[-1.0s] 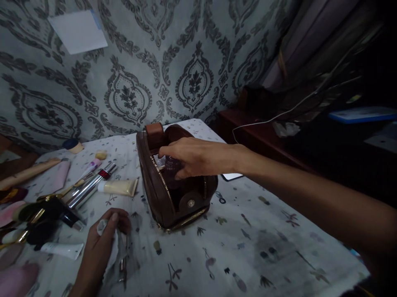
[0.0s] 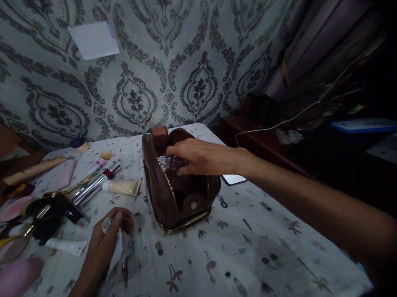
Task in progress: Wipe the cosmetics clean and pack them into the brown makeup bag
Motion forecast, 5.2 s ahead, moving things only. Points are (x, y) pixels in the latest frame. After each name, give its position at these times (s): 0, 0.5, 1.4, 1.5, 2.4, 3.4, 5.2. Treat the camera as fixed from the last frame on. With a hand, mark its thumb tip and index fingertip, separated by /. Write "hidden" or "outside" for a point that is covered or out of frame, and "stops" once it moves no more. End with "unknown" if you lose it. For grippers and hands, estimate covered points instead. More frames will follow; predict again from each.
brown makeup bag: (180, 185) (180, 185) (180, 185) (180, 185) (181, 184) (181, 183) (176, 173)
white wiping cloth: (116, 245) (115, 246) (107, 208) (109, 195) (156, 169) hidden hidden
clear pink bottle: (176, 164) (180, 177) (175, 145) (178, 143) (183, 172) (180, 165) hidden
left hand: (123, 210)/(128, 216) (123, 209)/(129, 217) (119, 131)/(132, 154) (119, 122)/(128, 149) (176, 162)/(175, 153) unknown
right hand: (181, 171)/(171, 164) (188, 186)/(173, 179) (196, 150)/(195, 133) (195, 158)/(193, 139) (209, 159)/(204, 150) (212, 158)/(204, 149) (71, 195)/(71, 190)

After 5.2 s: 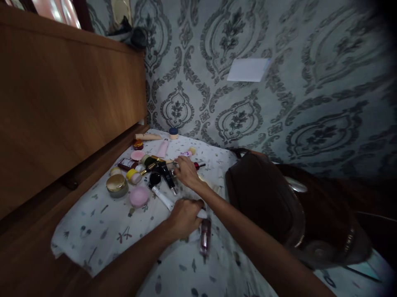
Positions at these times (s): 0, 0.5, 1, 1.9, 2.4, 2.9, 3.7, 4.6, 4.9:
brown makeup bag: (292, 210) (292, 210) (292, 210) (292, 210) (292, 210) (292, 210) (292, 210) (361, 251) outside
white wiping cloth: hidden hidden hidden (216, 242) (202, 217) (255, 282) outside (355, 205) outside
round pink compact: (138, 154) (135, 155) (141, 142) (223, 245) (223, 232) (237, 239) outside outside outside
right hand: (176, 167)/(174, 163) (134, 159)/(137, 153) (134, 143)/(138, 138) (211, 258)/(215, 219) (246, 226)/(230, 222) (251, 230)/(227, 231) outside/(351, 285) outside outside

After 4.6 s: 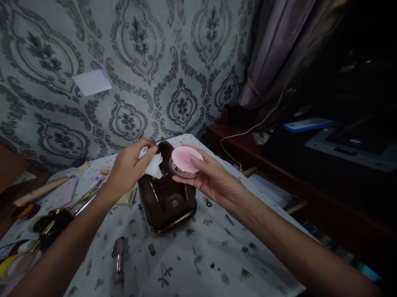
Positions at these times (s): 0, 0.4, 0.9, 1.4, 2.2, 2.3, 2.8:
brown makeup bag: (167, 191) (170, 180) stops
white wiping cloth: (153, 165) (164, 177) (129, 196) (78, 223) (64, 228) (54, 233) (93, 228)
round pink compact: (187, 161) (171, 160) (116, 176) (106, 207) (101, 217) (97, 223) (113, 217)
left hand: (156, 147)/(156, 150) (160, 153)/(164, 147) unknown
right hand: (186, 155)/(182, 147) (162, 175)/(166, 148) (115, 184)/(123, 171) (102, 212)/(114, 193) (89, 236)/(116, 208) (88, 237)/(113, 212) (100, 239)/(99, 219)

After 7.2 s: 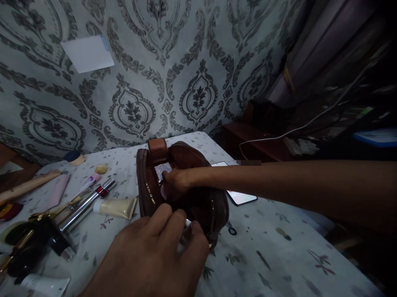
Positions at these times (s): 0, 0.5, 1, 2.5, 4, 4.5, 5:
brown makeup bag: hidden hidden (178, 191) (168, 199) (194, 167) stops
white wiping cloth: hidden hidden (184, 224) (176, 199) hidden hidden hidden
round pink compact: (166, 190) (164, 190) hidden (193, 194) hidden hidden hidden
right hand: (174, 200)/(164, 181) (173, 200)/(164, 180) (169, 195)/(163, 182) (236, 196)/(224, 193) unknown

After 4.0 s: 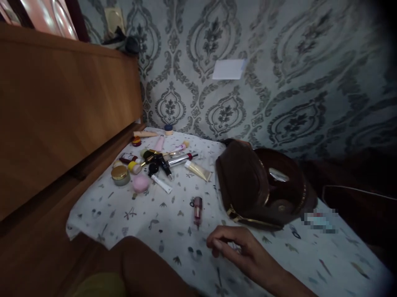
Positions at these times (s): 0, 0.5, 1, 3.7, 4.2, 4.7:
white wiping cloth: hidden hidden (230, 275) hidden hidden (218, 251)
right hand: (211, 236)/(211, 251) (183, 184)/(183, 189) (177, 163)/(177, 160) (167, 132)/(170, 127) (168, 129)/(172, 128) (165, 134)/(170, 132)

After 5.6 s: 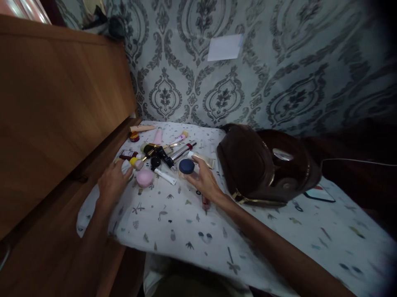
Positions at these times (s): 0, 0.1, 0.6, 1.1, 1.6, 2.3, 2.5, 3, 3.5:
white wiping cloth: (125, 167) (127, 167) (165, 195) (177, 190) (184, 204) (174, 200) (179, 203) (179, 201) (190, 203)
frosted jar with gold lid: (148, 187) (151, 189) (166, 198) (176, 204) (185, 190) (183, 196) (188, 191) (184, 188) (183, 187)
left hand: (132, 167)/(126, 162) (134, 168)/(127, 163) (171, 190)/(168, 182) (183, 184)/(181, 183) (185, 189)/(183, 181) (184, 186)/(178, 183) (184, 186)/(182, 184) (193, 196)/(179, 180) (187, 191)/(182, 176)
right hand: (186, 174)/(190, 158) (191, 176)/(191, 162) (173, 217)/(178, 180) (179, 222)/(182, 191) (200, 206)/(184, 183) (201, 212)/(189, 187) (200, 201)/(193, 183) (207, 188)/(192, 176) (196, 197)/(192, 182)

